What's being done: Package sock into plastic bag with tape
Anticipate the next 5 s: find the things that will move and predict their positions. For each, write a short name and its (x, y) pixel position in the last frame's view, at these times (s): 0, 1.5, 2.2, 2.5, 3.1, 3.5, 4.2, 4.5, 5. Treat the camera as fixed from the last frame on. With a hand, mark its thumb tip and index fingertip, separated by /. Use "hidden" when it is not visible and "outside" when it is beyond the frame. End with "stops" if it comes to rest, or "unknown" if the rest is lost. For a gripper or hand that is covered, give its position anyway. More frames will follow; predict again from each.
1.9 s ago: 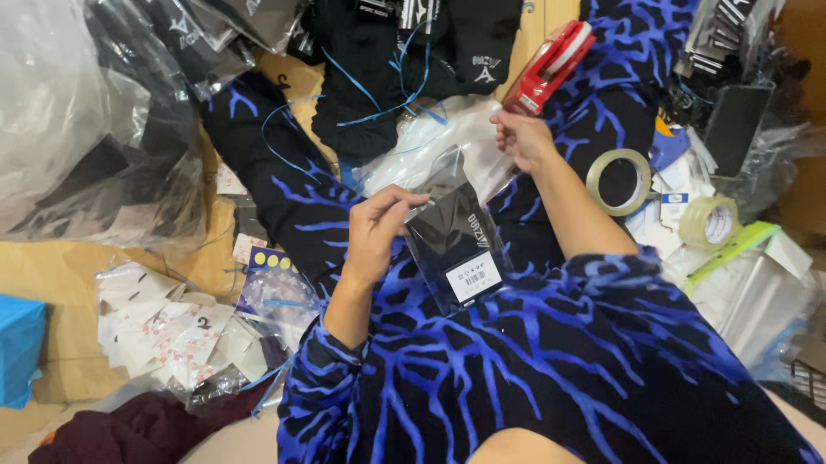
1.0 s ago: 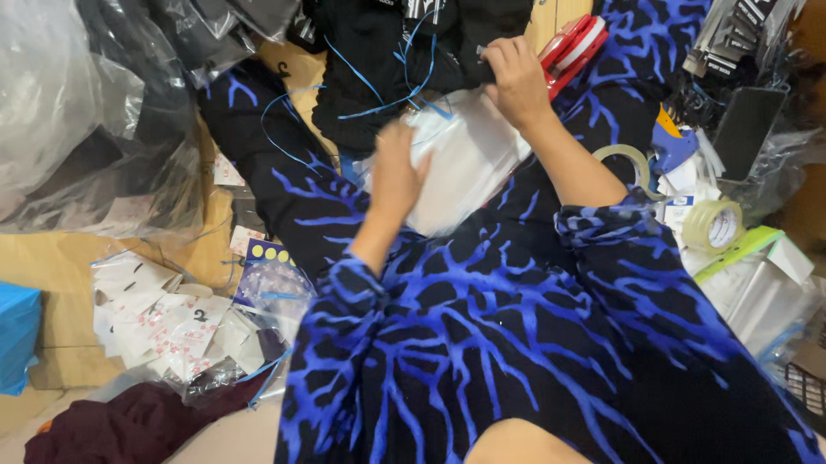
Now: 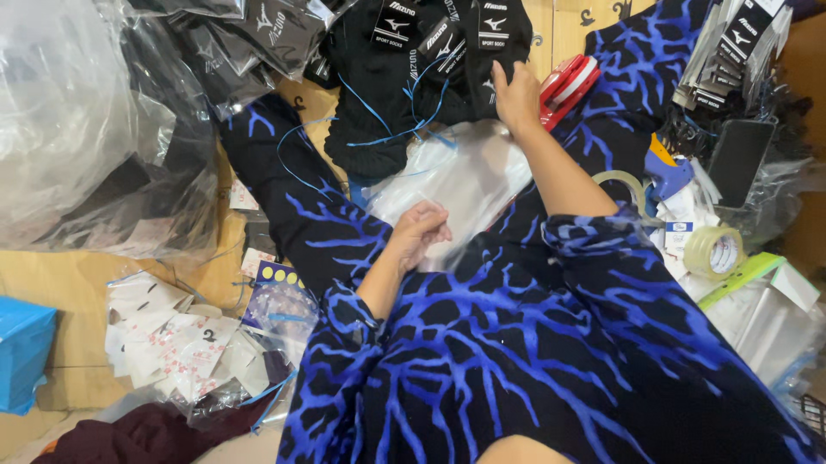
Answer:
black Mizuno sock pair: (496, 54) (413, 225) (370, 150) (374, 143) (420, 163) (402, 189) (478, 258) (465, 256) (444, 254)
clear plastic bag: (445, 193) (379, 122) (313, 90) (317, 86) (419, 165) (406, 208) (476, 254) (463, 249) (438, 244)
left hand: (447, 215)/(442, 215) (353, 198)/(401, 127) (390, 215)/(362, 187) (360, 191)/(388, 151) (391, 193)/(462, 206) (398, 171)/(406, 168) (434, 224)/(443, 208) (408, 200)/(423, 179) (388, 202)/(408, 205)
right hand: (495, 62)/(509, 79) (434, 234)/(427, 181) (419, 258)/(385, 216) (421, 248)/(383, 212) (476, 245)/(453, 228) (444, 293)/(432, 301) (470, 206)/(463, 189) (474, 178)/(467, 168) (539, 117)/(541, 119)

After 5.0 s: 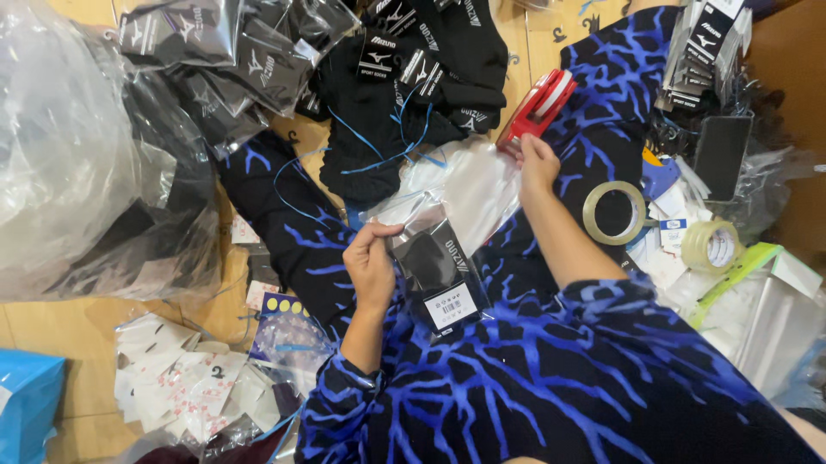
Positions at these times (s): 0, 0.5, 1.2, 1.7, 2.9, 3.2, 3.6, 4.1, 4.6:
black Mizuno sock pair: (439, 273) (451, 242) (300, 271) (318, 269) (427, 277) (431, 253) (270, 73) (260, 77) (260, 77)
clear plastic bag: (432, 264) (448, 237) (295, 269) (317, 266) (427, 277) (431, 253) (270, 73) (260, 77) (260, 77)
black Mizuno sock pair: hidden hidden hidden hidden (453, 116) (453, 116) (453, 116) (461, 98) (423, 20)
left hand: (381, 228)/(400, 229) (427, 217)/(425, 212) (302, 293)/(300, 287) (294, 245)/(277, 247) (415, 279)/(425, 274) (420, 253)/(431, 245) (245, 63)/(93, 74) (425, 211)/(422, 204) (415, 201)/(408, 204)
right hand: (522, 133)/(524, 134) (464, 196)/(465, 169) (517, 51)/(513, 52) (502, 23)/(508, 7) (430, 273)/(434, 270) (432, 245)/(440, 242) (489, 101)/(474, 100) (487, 97)/(480, 85) (444, 21)/outside

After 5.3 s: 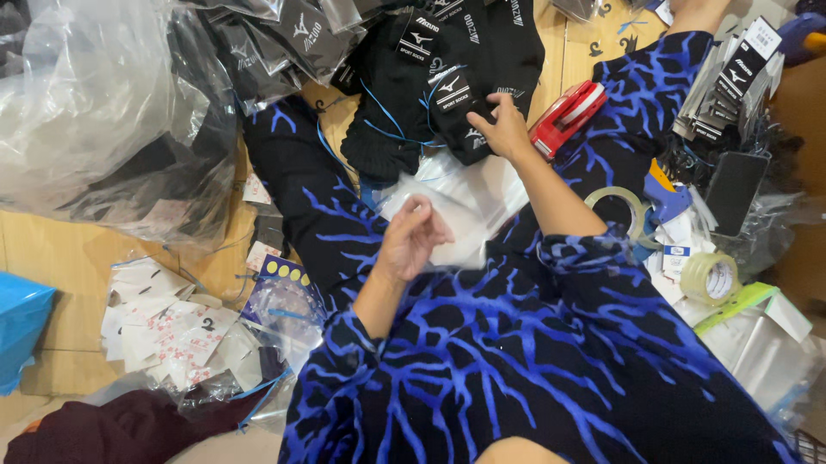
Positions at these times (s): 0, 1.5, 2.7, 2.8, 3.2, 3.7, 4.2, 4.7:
black Mizuno sock pair: (461, 110) (423, 181) (439, 165) (427, 202) (449, 261) (466, 269) (477, 190) (495, 262)
clear plastic bag: (445, 213) (400, 96) (435, 159) (427, 218) (448, 267) (464, 275) (473, 205) (489, 251)
left hand: (428, 208)/(430, 204) (417, 182)/(448, 128) (399, 177)/(455, 182) (391, 165)/(410, 158) (453, 218)/(445, 186) (475, 227)/(462, 190) (464, 264)/(467, 245) (440, 198)/(459, 178)
right hand: (470, 115)/(491, 99) (426, 255)/(425, 215) (478, 241)/(461, 237) (463, 307)/(450, 304) (468, 220)/(458, 168) (471, 199)/(474, 177) (524, 205)/(519, 151) (502, 182)/(503, 170)

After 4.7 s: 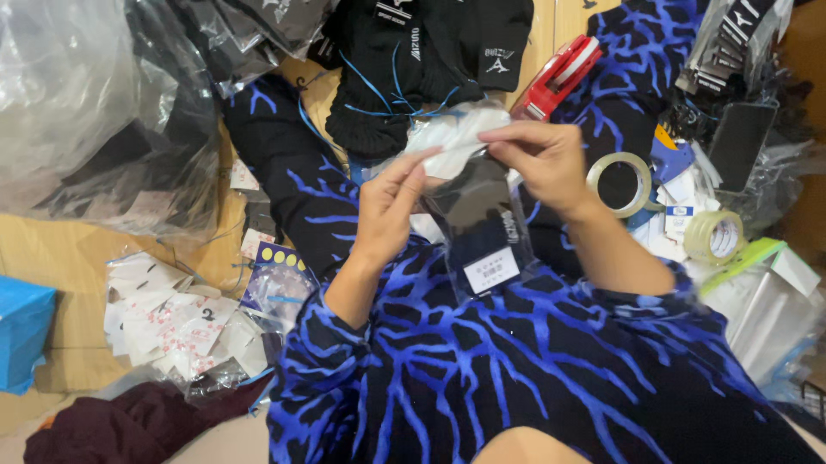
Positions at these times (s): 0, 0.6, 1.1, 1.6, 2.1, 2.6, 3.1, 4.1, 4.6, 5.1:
black Mizuno sock pair: (480, 232) (469, 228) (473, 225) (278, 12) (278, 12) (278, 12) (278, 12) hidden hidden hidden
clear plastic bag: (475, 222) (465, 222) (473, 225) (278, 12) (278, 12) (278, 12) (278, 12) hidden hidden hidden
black Mizuno sock pair: (498, 44) (498, 44) (498, 44) (488, 46) (468, 54) (451, 70) (443, 71) (415, 206) (399, 205) (362, 132)
clear plastic bag: hidden hidden hidden hidden (455, 174) (445, 194) (373, 139) (336, 116) (373, 126) (316, 80)
left hand: (420, 170)/(438, 148) (407, 202)/(423, 190) (440, 195)/(438, 182) (381, 101)/(368, 70) (423, 167)/(421, 164) (447, 204)/(435, 205) (341, 132)/(345, 141) (352, 188)/(368, 145) (343, 168)/(358, 101) (381, 177)/(384, 137)
right hand: (485, 148)/(485, 135) (536, 103)/(533, 106) (453, 181)/(462, 158) (475, 99)/(468, 83) (451, 77)/(457, 55) (462, 81)/(463, 82) (448, 87)/(469, 74) (441, 198)/(425, 157) (432, 198)/(432, 218) (418, 211)/(386, 181)

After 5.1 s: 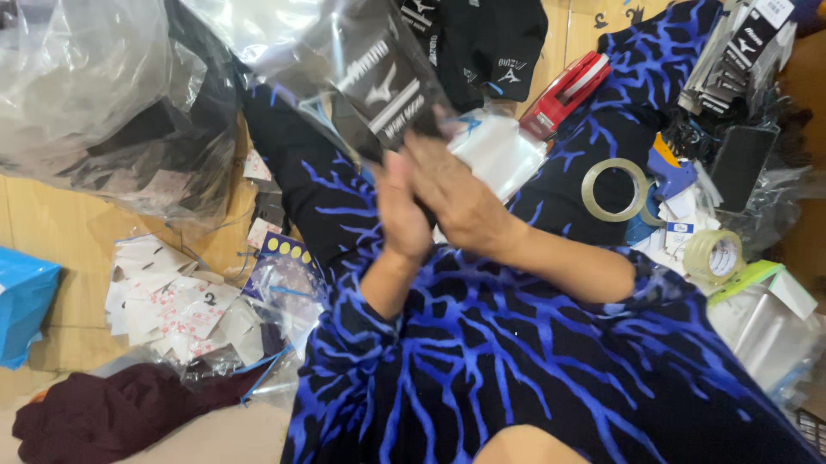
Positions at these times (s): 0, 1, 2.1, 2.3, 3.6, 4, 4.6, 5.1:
black Mizuno sock pair: (387, 101) (411, 180) (492, 142) (450, 166) (470, 227) (423, 115) (314, 4) (314, 4)
clear plastic bag: (342, 64) (412, 193) (489, 152) (453, 184) (468, 225) (420, 111) (314, 4) (314, 4)
left hand: (394, 163)/(400, 125) (395, 142)/(406, 141) (458, 211)/(448, 213) (447, 201)/(447, 214) (440, 191)/(446, 178) (400, 130)/(366, 80) (440, 185)/(436, 172) (431, 170)/(426, 179)
right hand: (428, 195)/(400, 163) (427, 288)/(426, 288) (558, 74)/(551, 60) (483, 189)/(470, 171) (511, 121)/(500, 128) (472, 144)/(495, 138) (520, 84)/(517, 68) (533, 52)/(537, 63)

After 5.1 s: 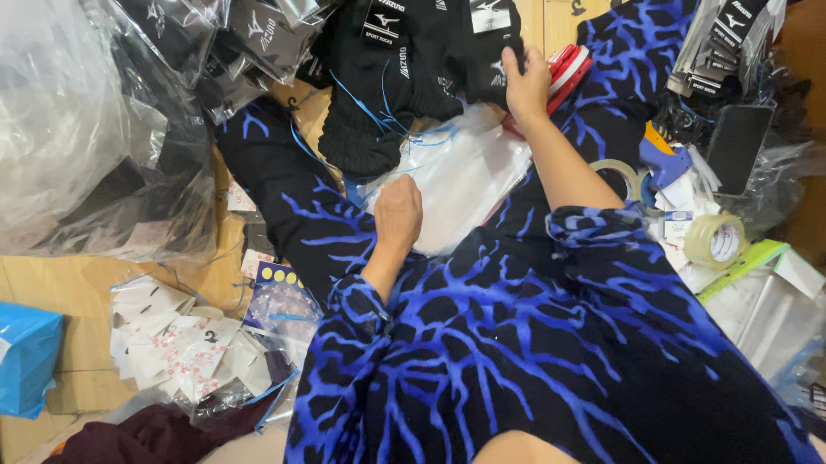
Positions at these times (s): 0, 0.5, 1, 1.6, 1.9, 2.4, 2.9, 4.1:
black Mizuno sock pair: (490, 45) (489, 47) (426, 183) (424, 203) (430, 208) (424, 193) (388, 127) (401, 208)
clear plastic bag: (452, 180) (449, 173) (344, 131) (325, 125) (291, 124) (397, 107) (349, 85) (432, 231)
left hand: (412, 186)/(408, 195) (429, 166)/(438, 165) (312, 113)/(331, 130) (310, 137)/(319, 102) (266, 155)/(245, 91) (385, 180)/(418, 142) (359, 222)/(374, 191) (416, 181)/(416, 168)
right hand: (506, 49)/(512, 60) (486, 49)/(508, 37) (461, 187)/(440, 160) (458, 207)/(442, 177) (466, 217)/(451, 185) (430, 211)/(448, 146) (446, 274)/(400, 215) (437, 242)/(424, 248)

